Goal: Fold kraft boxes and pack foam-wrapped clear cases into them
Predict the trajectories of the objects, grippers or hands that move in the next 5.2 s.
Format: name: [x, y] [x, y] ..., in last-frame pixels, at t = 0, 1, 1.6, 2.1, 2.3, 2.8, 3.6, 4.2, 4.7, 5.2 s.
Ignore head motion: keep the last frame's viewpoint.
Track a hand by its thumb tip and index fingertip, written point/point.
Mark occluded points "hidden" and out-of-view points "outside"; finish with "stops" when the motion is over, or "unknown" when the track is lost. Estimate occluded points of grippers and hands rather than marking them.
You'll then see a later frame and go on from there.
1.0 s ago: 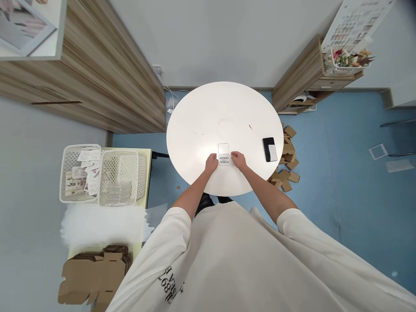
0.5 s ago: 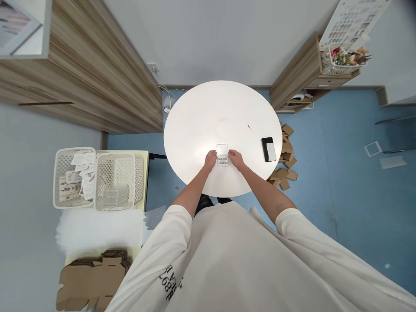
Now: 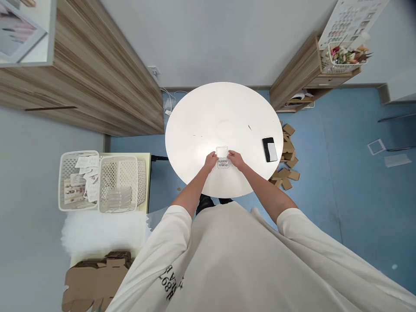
small clear plastic case: [222, 160] [221, 161] [221, 160] [219, 160] [212, 160] [196, 158] stops
left hand: [219, 159]/[220, 155] [217, 167]/[218, 161] [217, 181]/[221, 167] [216, 180]/[219, 167] [210, 179]/[211, 166] [190, 177]/[193, 164] [196, 186]/[197, 172] [183, 215]/[179, 201] [144, 241]/[142, 232] [136, 247]/[132, 234]
right hand: [228, 157]/[227, 151] [227, 164]/[225, 160] [228, 176]/[225, 165] [225, 175]/[222, 165] [218, 176]/[215, 164] [200, 175]/[198, 163] [213, 185]/[212, 174] [197, 209]/[193, 197] [159, 231]/[157, 220] [143, 237]/[141, 228]

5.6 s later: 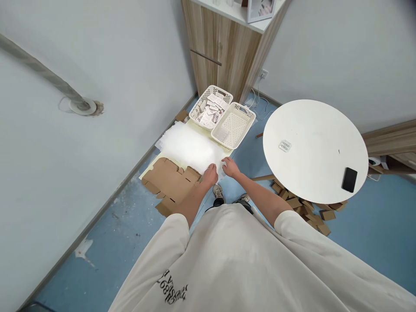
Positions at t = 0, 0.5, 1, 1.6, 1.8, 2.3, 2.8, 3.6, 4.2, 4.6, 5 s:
small clear plastic case: [285, 146] [285, 146] [285, 146] [285, 146] [285, 146] [285, 146] [285, 146] [285, 146] [285, 146] [285, 145] [292, 150]
white foam wrap sheet: [192, 147] [189, 147] [206, 144] [284, 147] [298, 158] [309, 164] [311, 160] [305, 160] stops
left hand: [215, 173]/[216, 164] [217, 175]/[220, 164] [240, 167]/[242, 154] [301, 178]/[304, 169] [314, 184]/[316, 176] [318, 186]/[318, 177] [322, 178]/[321, 170] [312, 176]/[317, 169] [302, 160]/[307, 157] [286, 146]/[293, 141] [296, 153]/[299, 145]
right hand: [224, 166]/[221, 161] [217, 154]/[214, 149] [251, 144]/[246, 136] [324, 167]/[323, 162] [336, 175]/[334, 171] [346, 185]/[345, 178] [346, 180]/[347, 175] [332, 183]/[326, 177] [308, 173]/[311, 167] [304, 175]/[310, 167] [308, 177]/[310, 167]

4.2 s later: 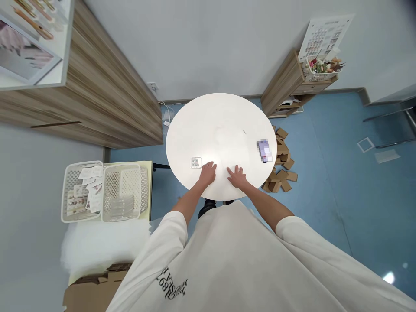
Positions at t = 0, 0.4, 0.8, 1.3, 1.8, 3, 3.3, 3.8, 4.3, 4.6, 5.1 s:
small clear plastic case: [196, 162] [197, 162] [205, 162] [237, 162] [236, 163] [237, 164] [239, 163] [240, 164] [234, 178] [233, 174] [231, 165]
white foam wrap sheet: [229, 153] [230, 152] [230, 152] [230, 152] [229, 154] [228, 152] [229, 152] [230, 152] [226, 162] [226, 160] [226, 155]
left hand: [213, 173]/[217, 165] [193, 169]/[197, 158] [205, 169]/[203, 159] [238, 170]/[237, 159] [237, 169]/[238, 159] [234, 170]/[237, 164] [236, 171]/[242, 164] [236, 171]/[239, 163] [234, 185]/[235, 177] [233, 176]/[233, 174] [230, 166]/[230, 163]
right hand: [227, 177]/[229, 167] [227, 181]/[228, 168] [231, 180]/[228, 168] [247, 179]/[243, 172] [251, 179]/[248, 176] [249, 162]/[248, 162] [248, 160]/[248, 160] [249, 169]/[244, 164] [242, 182]/[238, 180] [239, 175]/[236, 174] [235, 164]/[234, 164]

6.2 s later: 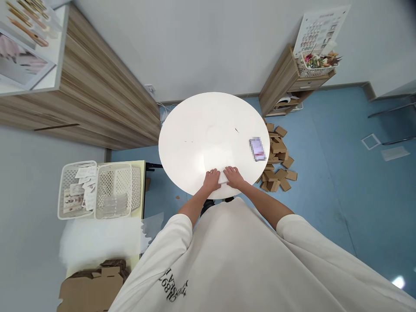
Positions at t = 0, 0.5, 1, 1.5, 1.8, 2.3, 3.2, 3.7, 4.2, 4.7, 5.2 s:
small clear plastic case: [222, 177] [222, 168] [225, 162] [224, 164] [223, 163] [217, 164] [212, 167] [215, 164] [218, 164] stops
white foam wrap sheet: [219, 166] [219, 161] [221, 155] [221, 156] [221, 157] [215, 157] [211, 158] [215, 158] stops
left hand: [219, 184]/[220, 175] [218, 172]/[219, 168] [218, 168]/[219, 159] [219, 168]/[221, 159] [219, 168]/[220, 159] [217, 168]/[216, 157] [209, 169]/[204, 169] [215, 169]/[210, 164] [216, 169]/[216, 162] [215, 170]/[216, 162] [215, 173]/[219, 162]
right hand: [228, 183]/[224, 172] [226, 171]/[225, 164] [232, 165]/[235, 161] [229, 162]/[234, 161] [230, 164]/[232, 162] [222, 167]/[220, 164] [220, 169]/[217, 163] [220, 169]/[217, 163] [226, 171]/[219, 163] [226, 172]/[219, 166] [226, 172]/[219, 169]

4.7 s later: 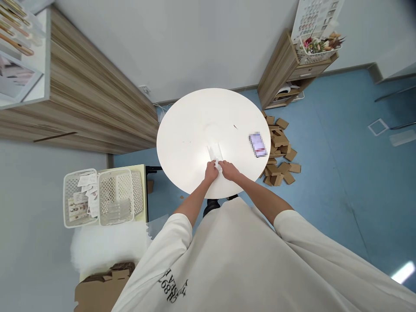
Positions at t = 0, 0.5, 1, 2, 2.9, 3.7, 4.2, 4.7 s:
small clear plastic case: [218, 166] [219, 165] [219, 169] [217, 171] [214, 162] [179, 158] stops
white foam wrap sheet: [216, 157] [217, 157] [217, 161] [215, 166] [214, 162] [179, 158] stops
left hand: [214, 169]/[216, 161] [215, 172]/[219, 161] [216, 175]/[219, 166] [215, 176]/[216, 170] [211, 180]/[215, 165] [175, 176]/[176, 162] [174, 174]/[175, 163] [179, 192]/[176, 179]
right hand: [226, 171]/[219, 165] [226, 171]/[219, 168] [225, 175]/[219, 171] [221, 174]/[218, 172] [220, 165]/[217, 161] [183, 170]/[179, 160] [184, 174]/[181, 163] [194, 184]/[191, 176]

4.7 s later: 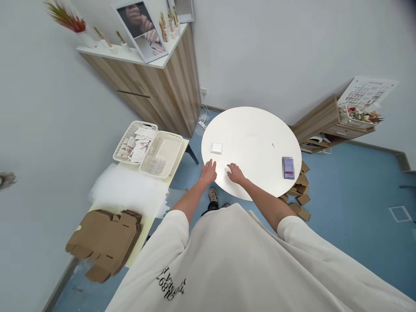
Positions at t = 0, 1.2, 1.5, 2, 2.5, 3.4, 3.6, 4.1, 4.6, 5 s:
flat kraft box blank: [103, 240] [108, 236] [109, 235] [108, 235] [84, 246] [183, 172] [221, 170] [250, 169] [248, 156] [245, 157]
left hand: [214, 172]/[216, 162] [124, 259]/[115, 251] [119, 260]/[114, 252] [110, 266]/[114, 256] [73, 282]/[74, 270] [189, 197]/[186, 182] [226, 189]/[224, 175] [252, 185]/[254, 176] [239, 170]/[246, 166] [235, 172]/[241, 166]
right hand: [229, 172]/[227, 166] [128, 242]/[121, 239] [129, 243]/[124, 239] [124, 242]/[127, 238] [96, 249]/[90, 247] [199, 185]/[192, 175] [235, 181]/[229, 169] [262, 183]/[258, 174] [255, 173]/[252, 166] [249, 176]/[248, 169]

